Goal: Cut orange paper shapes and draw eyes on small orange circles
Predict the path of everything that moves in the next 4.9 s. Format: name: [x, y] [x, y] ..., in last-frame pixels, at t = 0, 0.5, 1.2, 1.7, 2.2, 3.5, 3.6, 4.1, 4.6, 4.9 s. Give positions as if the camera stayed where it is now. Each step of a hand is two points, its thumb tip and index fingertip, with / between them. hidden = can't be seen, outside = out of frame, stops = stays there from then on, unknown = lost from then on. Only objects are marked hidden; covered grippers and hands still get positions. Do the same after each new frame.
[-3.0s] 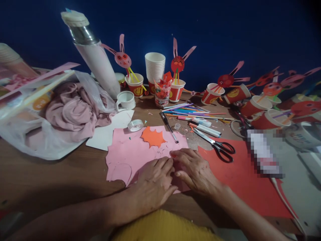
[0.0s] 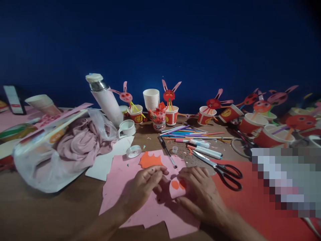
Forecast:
pink paper face cutout with two orange circles: [177, 188] [175, 189] [172, 188] [171, 188] [173, 194] stops
left hand: [162, 171]/[167, 173] [175, 188]/[177, 195] [172, 186]/[171, 189] [171, 188]/[167, 200] [169, 187]/[163, 204] [168, 207]/[174, 202] [168, 207]/[174, 202] [168, 207]/[174, 201] [168, 208]/[175, 202] [168, 205]/[175, 202]
right hand: [178, 197]/[176, 179] [176, 198]/[178, 178] [179, 188]/[180, 195] [178, 188]/[178, 194] [184, 190]/[185, 202] [184, 173]/[182, 177] [181, 168]/[179, 172] [188, 157]/[185, 158] [206, 150]/[204, 152] [205, 150]/[203, 152]

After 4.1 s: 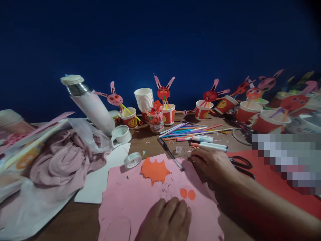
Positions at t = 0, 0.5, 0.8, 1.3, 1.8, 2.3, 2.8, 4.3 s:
white marker with black tip: [211, 145] [211, 145] [205, 144] [207, 142] [206, 144] [205, 158] [198, 194] [225, 160]
black marker cap: [195, 144] [195, 144] [195, 143] [197, 143] [198, 143] [193, 157] [182, 199] hidden
left hand: [184, 219]/[189, 209] [185, 221]/[190, 210] [184, 217]/[190, 210] [188, 221]/[191, 210] outside/[190, 213] [190, 233]/[189, 224] [186, 205]/[185, 208] [174, 232]/outside
right hand: [194, 155]/[191, 157] [211, 145]/[209, 147] [210, 145]/[208, 147] [215, 142]/[211, 141] [214, 142]/[211, 144] [213, 159]/[209, 157] [202, 201]/[203, 195] [213, 172]/[213, 171]

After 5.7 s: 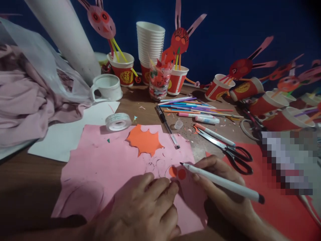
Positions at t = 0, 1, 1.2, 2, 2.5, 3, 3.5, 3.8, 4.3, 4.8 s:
white marker with black tip: [222, 182] [229, 182] [207, 172] hidden hidden [221, 165] [221, 165] [221, 165] [208, 150] [237, 153]
black gel pen with clear barrel: [168, 127] [168, 127] [168, 127] [168, 127] [184, 121] [222, 198] outside [243, 136] [216, 141] [234, 140]
pen cap with black clip: [160, 114] [160, 114] [160, 114] [160, 114] [171, 107] [179, 211] [160, 206] [170, 154] [178, 142] [176, 149]
left hand: [181, 220]/[172, 211] [177, 216]/[168, 213] [179, 218]/[166, 212] [180, 219]/[167, 212] [168, 204]/[173, 207] outside/[171, 226] outside [184, 165]/[172, 173] [188, 149]/[184, 151] [175, 140]/[178, 142]
right hand: [193, 174]/[193, 171] [199, 165]/[198, 162] [203, 162]/[194, 150] [190, 140]/[190, 141] [211, 144]/[204, 146] [283, 210]/[258, 197] unknown

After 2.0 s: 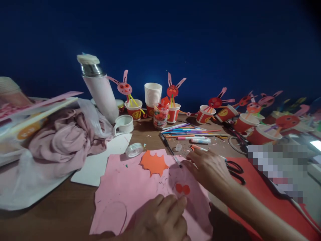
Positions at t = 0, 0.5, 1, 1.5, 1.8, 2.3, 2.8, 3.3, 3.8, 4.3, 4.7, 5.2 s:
white marker with black tip: hidden hidden [211, 175] [211, 175] [211, 175] [203, 166] [219, 164] [204, 176] [202, 179] [196, 179] [195, 179] [191, 184]
black marker cap: hidden hidden hidden hidden hidden hidden [169, 159] [169, 167] [172, 171] [173, 173] [177, 169] [181, 164]
black gel pen with clear barrel: [171, 151] [182, 145] [211, 195] [301, 146] [224, 152] [210, 158] [221, 156] [223, 171] [220, 175] [215, 175] [212, 174] [211, 182]
pen cap with black clip: [164, 140] [171, 135] [183, 204] [171, 202] [173, 169] [178, 160] [177, 167] stops
left hand: [190, 228]/[178, 224] [178, 208]/[182, 211] [193, 211]/[181, 218] [184, 220]/[172, 230] [185, 176]/[178, 185] [187, 165]/[185, 168] [177, 160]/[180, 162] [170, 169]/[180, 149] [171, 176]/[182, 154] [171, 179]/[185, 161] [172, 180]/[187, 164] [181, 182]/[191, 160]
right hand: [189, 159]/[189, 160] [201, 160]/[198, 162] [235, 191]/[228, 189] [298, 135]/[285, 141] [220, 154]/[213, 147] [212, 171]/[205, 167] [219, 165]/[210, 156] [215, 178]/[209, 175] [213, 182]/[201, 177] [210, 185]/[197, 179] [205, 183]/[196, 177] [212, 189]/[200, 190]

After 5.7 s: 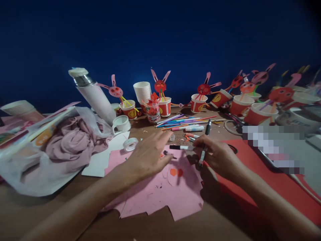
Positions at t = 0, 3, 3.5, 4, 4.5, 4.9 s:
white marker with black tip: [186, 147] [195, 149] stops
black gel pen with clear barrel: [205, 143] [196, 169] [196, 184] [208, 149] [211, 165] [207, 169]
left hand: [170, 154]/[173, 136] [177, 198]/[180, 199] [191, 232]/[177, 206] [190, 228]/[183, 198] [189, 217]/[182, 193] [177, 197]/[183, 192]
right hand: [198, 150]/[194, 149] [192, 166]/[195, 174] [189, 187]/[191, 193] [204, 148]/[200, 147] [189, 165]/[192, 168] [185, 168]/[187, 172]

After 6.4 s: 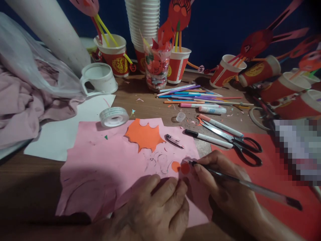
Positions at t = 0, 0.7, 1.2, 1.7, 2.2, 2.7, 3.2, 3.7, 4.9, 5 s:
black gel pen with clear barrel: [240, 181] [246, 178] [243, 180] [243, 179] [245, 179] stops
left hand: [188, 225]/[187, 200] [196, 240]/[187, 201] [194, 234]/[187, 200] [196, 237]/[188, 200] [199, 240]/[188, 201] [196, 239]/[186, 201] [196, 239]/[187, 201] outside/[186, 202] stops
right hand: [194, 165]/[197, 169] [201, 166]/[204, 173] [198, 168]/[200, 174] [199, 165]/[201, 171] [200, 165]/[202, 171] [204, 166]/[208, 177] [201, 167]/[204, 175] [202, 166]/[205, 174] stops

